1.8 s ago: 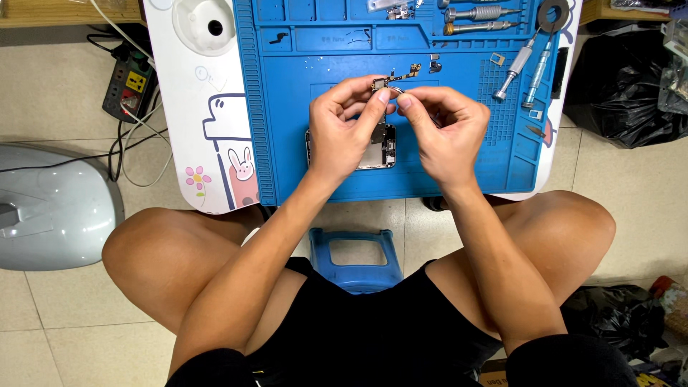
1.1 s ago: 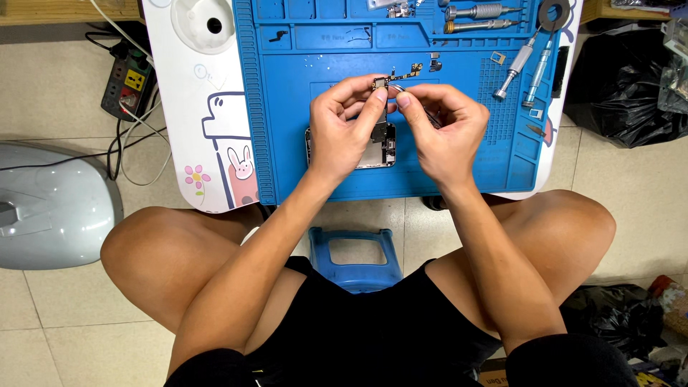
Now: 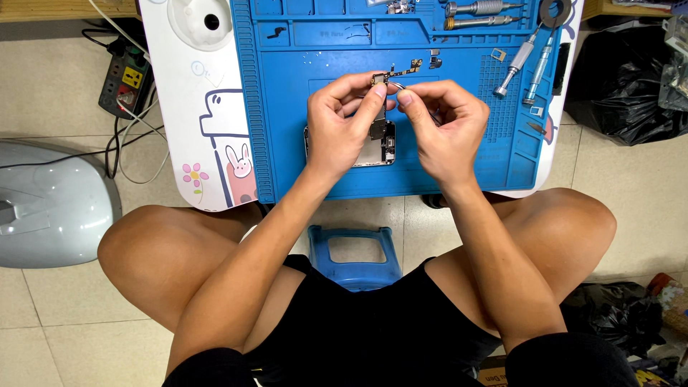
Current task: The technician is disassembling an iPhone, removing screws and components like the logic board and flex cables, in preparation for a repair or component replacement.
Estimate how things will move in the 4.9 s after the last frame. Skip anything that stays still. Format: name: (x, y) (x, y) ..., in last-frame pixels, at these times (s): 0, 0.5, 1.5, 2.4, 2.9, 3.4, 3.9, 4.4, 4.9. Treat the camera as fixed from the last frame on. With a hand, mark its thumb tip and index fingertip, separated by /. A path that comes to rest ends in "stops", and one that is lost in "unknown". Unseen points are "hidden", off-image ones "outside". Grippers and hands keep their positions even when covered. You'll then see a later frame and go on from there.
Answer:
phone logic board: (382, 105) (374, 99) (366, 86) (401, 106) (399, 90) (407, 87) (411, 89) (418, 116) (380, 144)
curved metal tweezers: (424, 106) (420, 101) (426, 90) (428, 118) (434, 110) (437, 112) (439, 117) (449, 139) (411, 156)
silver iPhone rear housing: (359, 146) (359, 146) (359, 146) (359, 146) (359, 146) (359, 146) (359, 146) (357, 148) (280, 117)
left hand: (385, 88)/(388, 72) (373, 76)/(378, 66) (357, 64)/(364, 54) (380, 95)/(390, 49) (385, 86)/(387, 72) (393, 91)/(390, 87) (394, 92)/(388, 76) (360, 170)/(367, 123) (294, 145)/(278, 93)
right hand: (396, 87)/(399, 87) (406, 93)/(406, 96) (425, 87)/(416, 87) (405, 128)/(401, 142) (399, 103)/(397, 114) (403, 103)/(399, 110) (408, 105)/(406, 116) (426, 126)/(424, 131) (388, 150)/(396, 170)

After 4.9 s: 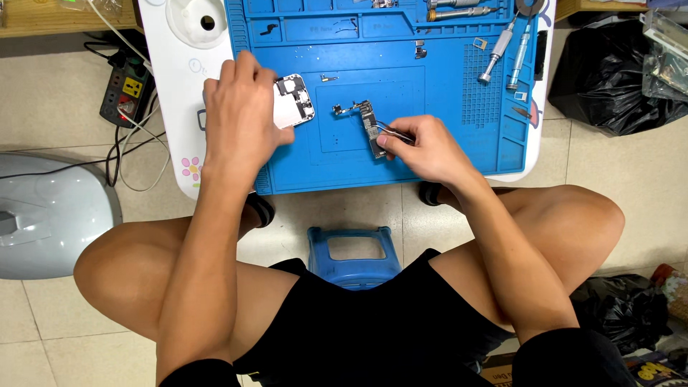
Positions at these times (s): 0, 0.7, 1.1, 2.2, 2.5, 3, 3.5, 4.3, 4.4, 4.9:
curved metal tweezers: (400, 134) (454, 71) (525, 90) (536, 121) (532, 110) stops
silver iPhone rear housing: (275, 108) (259, 113) stops
clear squeeze bottle with blue nozzle: hidden hidden hidden hidden hidden hidden hidden hidden outside (427, 139)
left hand: (289, 136)/(272, 85) (340, 128)/(337, 91) (373, 147)/(365, 110) (380, 151)/(367, 106) (380, 153)/(366, 107) (383, 153)/(367, 107) (378, 150)/(360, 110) (375, 151)/(363, 108) (373, 151)/(364, 108) (361, 140)/(358, 110)
right hand: (380, 136)/(388, 154) (455, 71)/(437, 72) (516, 83)/(516, 79) (539, 102)/(542, 89) (546, 84)/(549, 78) outside outside outside outside (425, 133)/(428, 117)

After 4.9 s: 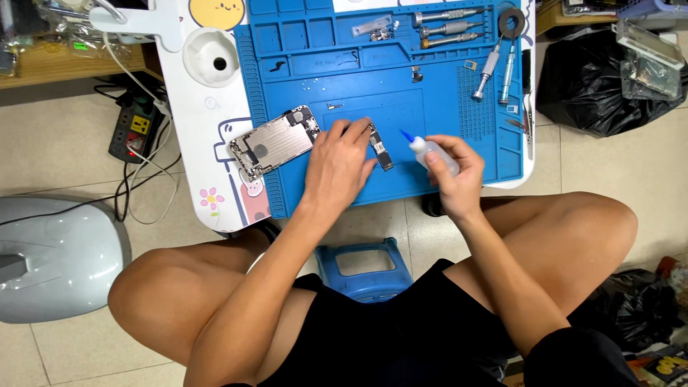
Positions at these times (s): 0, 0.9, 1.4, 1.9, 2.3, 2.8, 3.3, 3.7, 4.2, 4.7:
clear squeeze bottle with blue nozzle: (433, 156) (419, 161) stops
left hand: (372, 162)/(367, 134) (360, 152)/(366, 140) (363, 156)/(365, 140) stops
right hand: (430, 151)/(432, 136) (403, 164)/(414, 148) stops

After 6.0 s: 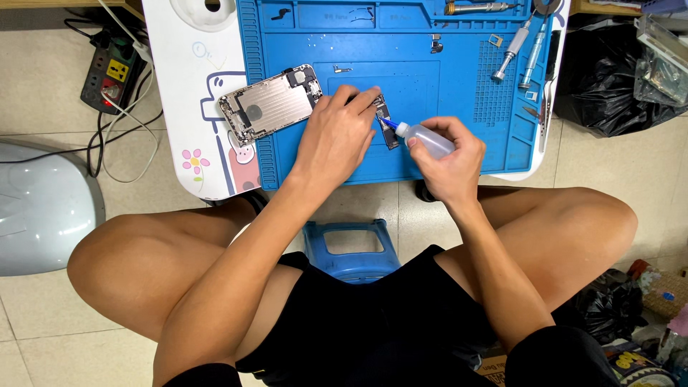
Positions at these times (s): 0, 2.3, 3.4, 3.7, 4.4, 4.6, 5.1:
flat black pry tool: (552, 56) (552, 56) (618, 20) (545, 59) (408, 132) (400, 137) (393, 140)
left hand: (369, 130)/(372, 111) (384, 152)/(382, 99) (387, 151)/(388, 92) (383, 153)/(392, 97) (382, 151)/(384, 98) stops
right hand: (411, 140)/(424, 127) outside (602, 12)/(588, 18) (452, 97)/(447, 86) (410, 124)/(402, 121) (409, 122)/(396, 125) (400, 121)/(391, 123)

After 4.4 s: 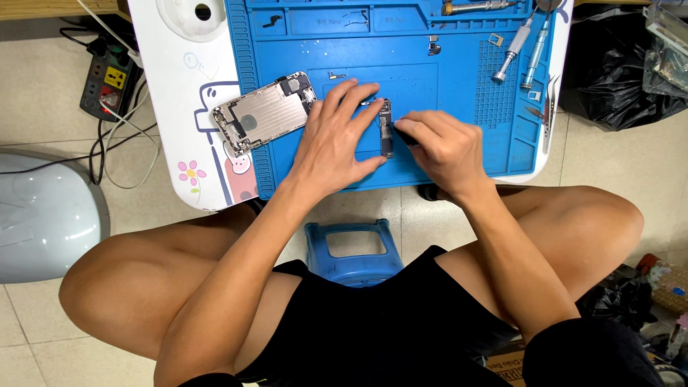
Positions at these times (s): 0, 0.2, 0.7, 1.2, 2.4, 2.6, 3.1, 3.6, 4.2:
flat black pry tool: (406, 138) (399, 144) (391, 147) stops

